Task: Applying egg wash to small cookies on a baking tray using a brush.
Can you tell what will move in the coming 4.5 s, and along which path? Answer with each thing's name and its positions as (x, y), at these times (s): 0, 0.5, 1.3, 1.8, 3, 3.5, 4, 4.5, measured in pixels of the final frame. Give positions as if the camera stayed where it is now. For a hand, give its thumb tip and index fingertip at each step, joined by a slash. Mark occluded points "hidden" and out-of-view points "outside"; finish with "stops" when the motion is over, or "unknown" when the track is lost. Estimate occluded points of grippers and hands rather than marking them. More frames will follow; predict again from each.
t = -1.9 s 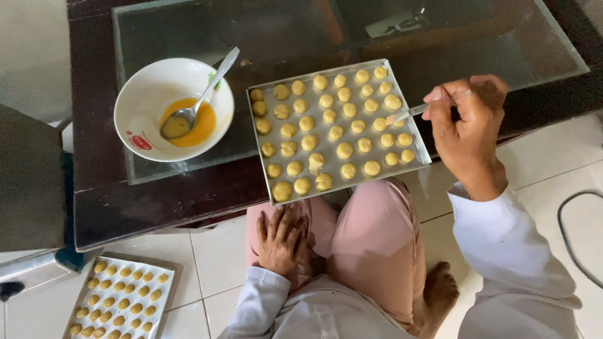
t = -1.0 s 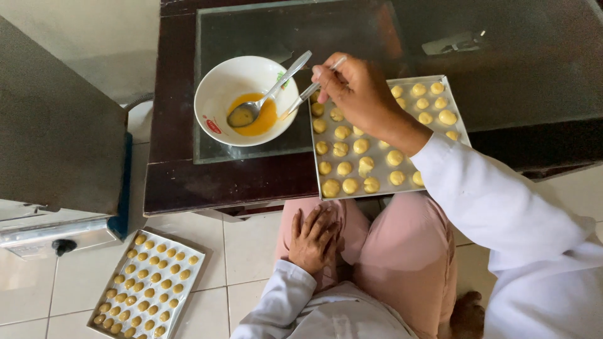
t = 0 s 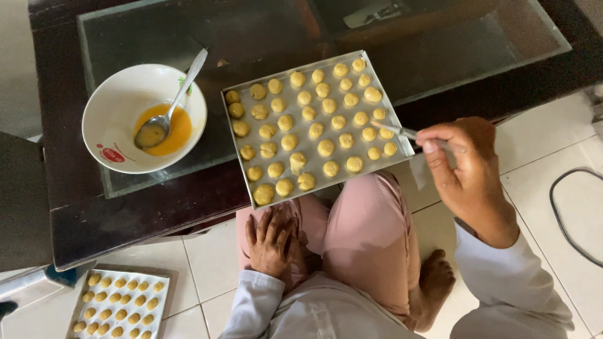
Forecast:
small pastry brush: (419, 137) (412, 162) (405, 146) (397, 138) (426, 173) (422, 143) (203, 115) (230, 87)
right hand: (428, 145)/(423, 138) (419, 175)/(413, 171) (416, 152)/(406, 152) (404, 140)/(394, 143) (442, 184)/(429, 182) (435, 131)/(424, 137) (201, 123)/(192, 119) (234, 62)/(239, 77)

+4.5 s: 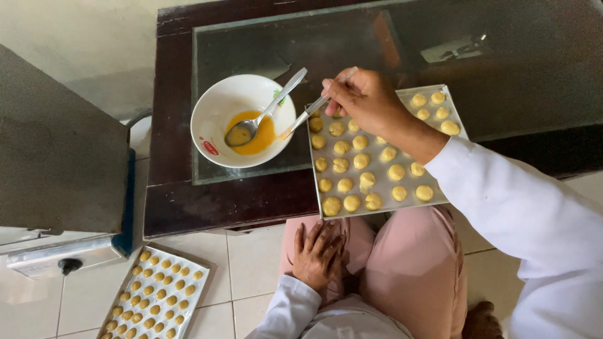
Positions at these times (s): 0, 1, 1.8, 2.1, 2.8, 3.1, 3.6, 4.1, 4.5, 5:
small pastry brush: (318, 105) (480, 74) (483, 88) (484, 84) (486, 88) (489, 87) (497, 88) (489, 95) (509, 101) (514, 103)
right hand: (327, 84)/(326, 97) (503, 56)/(484, 70) (495, 87)/(480, 92) (495, 83)/(480, 88) (505, 80)/(488, 89) (502, 79)/(484, 88) (515, 76)/(493, 91) (510, 86)/(490, 99) (527, 88)/(504, 104) (536, 89)/(510, 104)

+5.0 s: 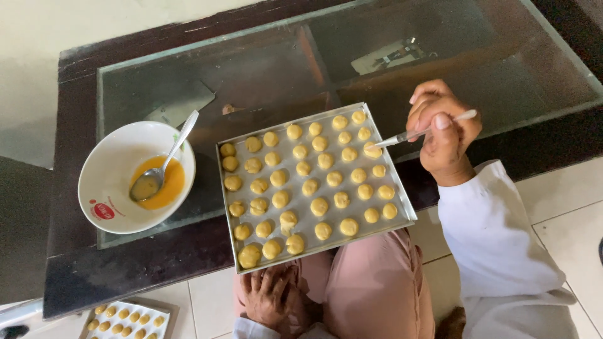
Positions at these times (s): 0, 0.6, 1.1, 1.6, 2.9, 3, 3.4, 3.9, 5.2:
small pastry brush: (420, 132) (397, 152) (429, 145) (413, 137) (415, 172) (411, 176) (409, 226) (428, 185) (439, 223)
right hand: (435, 118)/(421, 130) (402, 152)/(401, 154) (450, 144)/(437, 145) (434, 126)/(422, 133) (423, 160)/(418, 165) (420, 163)/(417, 168) (417, 228)/(407, 224) (450, 183)/(435, 179) (459, 225)/(443, 223)

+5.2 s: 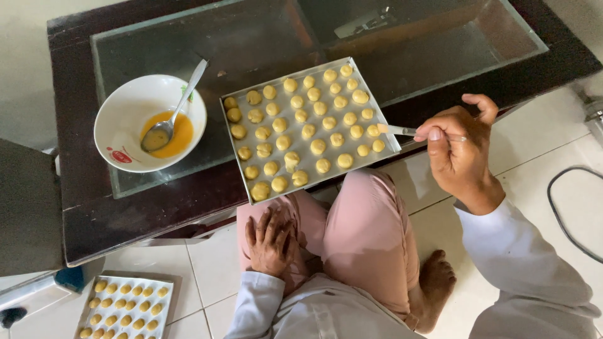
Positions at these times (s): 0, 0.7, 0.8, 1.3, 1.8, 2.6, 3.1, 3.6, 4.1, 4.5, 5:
small pastry brush: (420, 134) (418, 127) (413, 138) (421, 142) (422, 150) (422, 156) (435, 169) (481, 267) (392, 288) (332, 302) (305, 313)
metal baking tray of cookies: (308, 129) (308, 129) (308, 129) (308, 129) (307, 128) (308, 128) (314, 155) (343, 216) (325, 266) (240, 308) outside
left hand: (291, 232)/(292, 222) (292, 233)/(292, 221) (293, 233)/(292, 222) (267, 230)/(271, 219) (236, 211)/(256, 209) (259, 204)/(263, 208) (260, 238)/(264, 226) (279, 301)/(282, 284) outside/(271, 337) outside outside
right hand: (436, 128)/(423, 136) (431, 113)/(419, 127) (431, 121)/(418, 134) (431, 138)/(419, 140) (446, 145)/(429, 152) (449, 154)/(432, 159) (460, 174)/(452, 180) (482, 259)/(478, 260) (462, 257)/(456, 249) (337, 293)/(335, 305) (312, 303)/(309, 315)

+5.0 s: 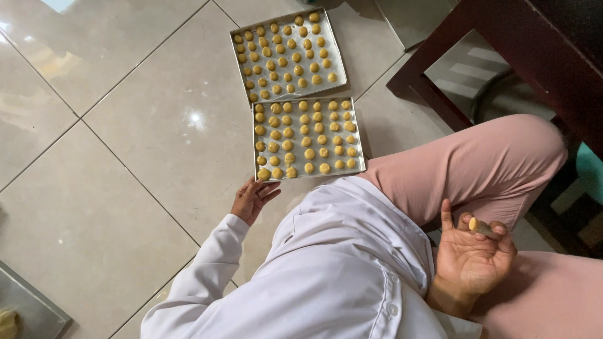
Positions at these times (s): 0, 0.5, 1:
left hand: (261, 181)/(267, 176) (274, 174)/(275, 172) (259, 111)/(261, 106)

